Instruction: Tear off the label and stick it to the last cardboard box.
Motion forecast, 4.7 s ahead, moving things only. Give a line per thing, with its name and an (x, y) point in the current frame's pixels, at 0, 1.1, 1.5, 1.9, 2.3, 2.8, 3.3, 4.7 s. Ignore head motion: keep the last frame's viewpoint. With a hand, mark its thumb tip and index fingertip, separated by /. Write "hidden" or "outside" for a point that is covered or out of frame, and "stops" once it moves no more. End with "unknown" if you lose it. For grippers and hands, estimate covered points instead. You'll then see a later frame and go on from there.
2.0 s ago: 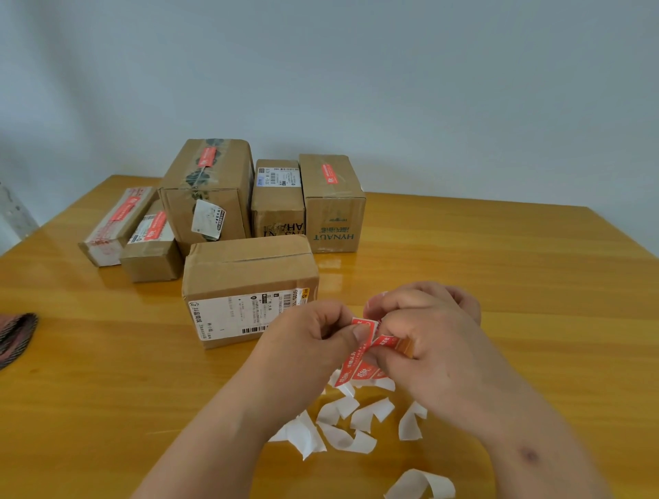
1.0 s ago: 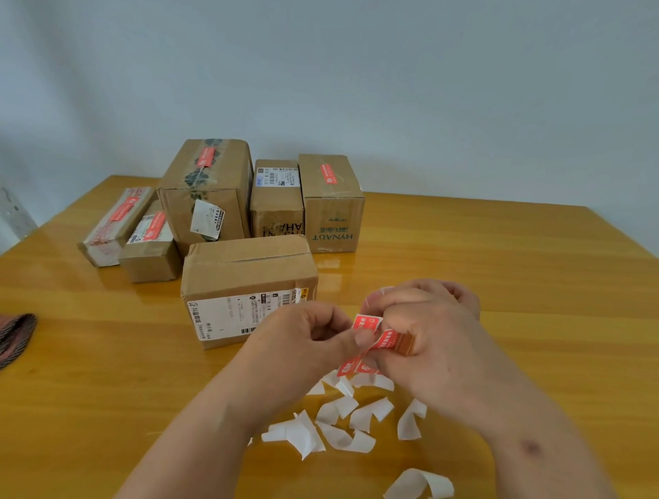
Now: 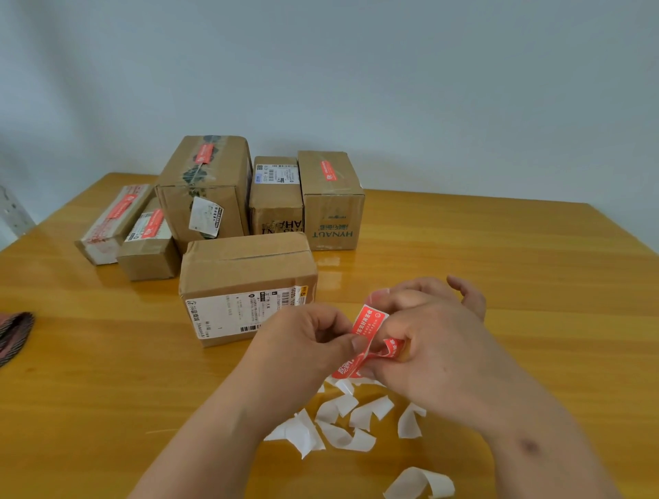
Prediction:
red sticker label: (360, 340) (336, 318) (333, 312) (350, 337) (330, 344) (333, 341) (350, 320) (302, 302)
left hand: (367, 331)/(364, 348) (338, 306)/(339, 321) (339, 302)/(341, 317) (360, 328)/(358, 339) (353, 314)/(357, 317) (355, 315)/(351, 311) (356, 315)/(360, 321) (244, 295)/(284, 309)
right hand: (348, 373)/(361, 355) (361, 369)/(376, 370) (359, 319)/(365, 283) (364, 292)/(368, 314) (361, 313)/(357, 336) (364, 326)/(358, 344) (350, 316)/(351, 342) (349, 312)/(328, 308)

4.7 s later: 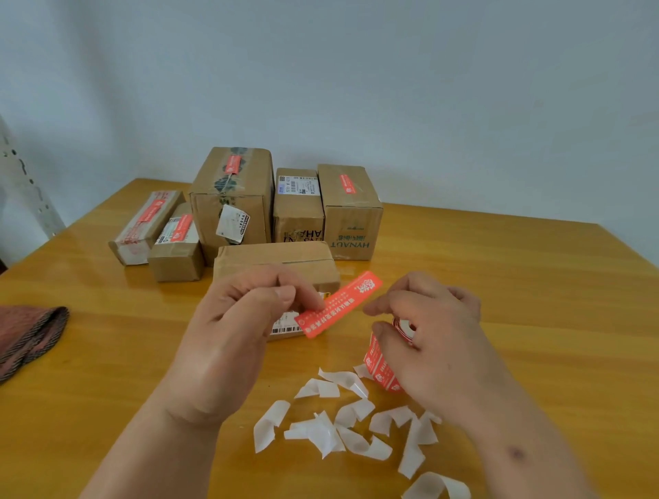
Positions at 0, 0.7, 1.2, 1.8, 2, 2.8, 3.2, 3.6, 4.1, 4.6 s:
red sticker label: (339, 305) (337, 318) (292, 287) (266, 259) (267, 260) stops
left hand: (287, 295)/(321, 310) (338, 307)/(329, 324) (274, 276)/(273, 288) (249, 240)/(252, 233) (254, 242)/(247, 234) (251, 243)/(245, 233) (256, 243)/(246, 237) (241, 244)/(233, 239) (248, 260)/(236, 240) (240, 244)/(233, 235)
right hand: (373, 317)/(354, 313) (347, 303)/(336, 297) (326, 270)/(316, 274) (291, 241)/(283, 236) (295, 244)/(288, 238) (295, 244)/(291, 240) (296, 246)/(292, 240) (298, 245)/(294, 239) (299, 251)/(302, 232) (302, 238)/(304, 229)

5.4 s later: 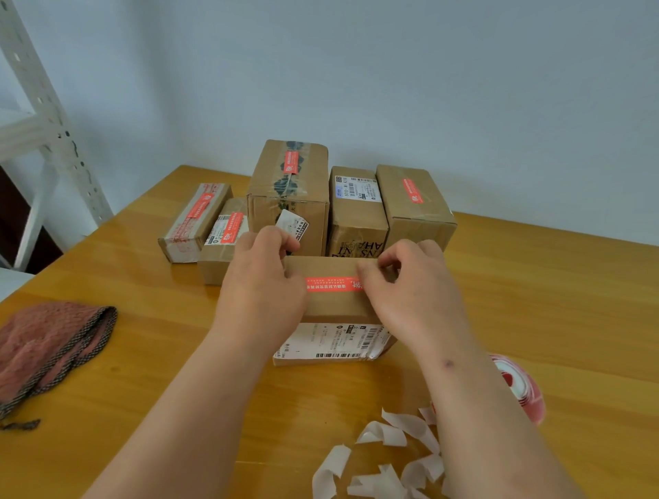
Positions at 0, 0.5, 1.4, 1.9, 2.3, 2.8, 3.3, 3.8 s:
red sticker label: (333, 285) (333, 285) (389, 295) (461, 280) (508, 247) (505, 232) (503, 218) (503, 218)
cardboard box with large white shipping label on its side: (333, 310) (333, 310) (382, 319) (447, 303) (497, 270) (491, 241) (502, 235) (502, 235)
HYNAUT cardboard box: (416, 214) (416, 214) (416, 214) (416, 214) (416, 214) (416, 214) (425, 210) (432, 208)
narrow cardboard box with black lettering: (357, 214) (357, 214) (357, 214) (357, 214) (357, 214) (357, 214) (364, 213) (372, 210)
left hand: (296, 263)/(298, 241) (285, 269)/(292, 240) (347, 293)/(340, 271) (396, 263)/(412, 247) (451, 288)/(470, 265) (396, 253)/(398, 228) (378, 262)/(374, 211) (383, 268)/(390, 220)
right hand: (367, 257)/(375, 259) (372, 269)/(375, 261) (369, 309)/(399, 267) (416, 308)/(458, 282) (508, 286)/(503, 250) (477, 244)/(471, 191) (398, 248)/(393, 215) (405, 241)/(385, 215)

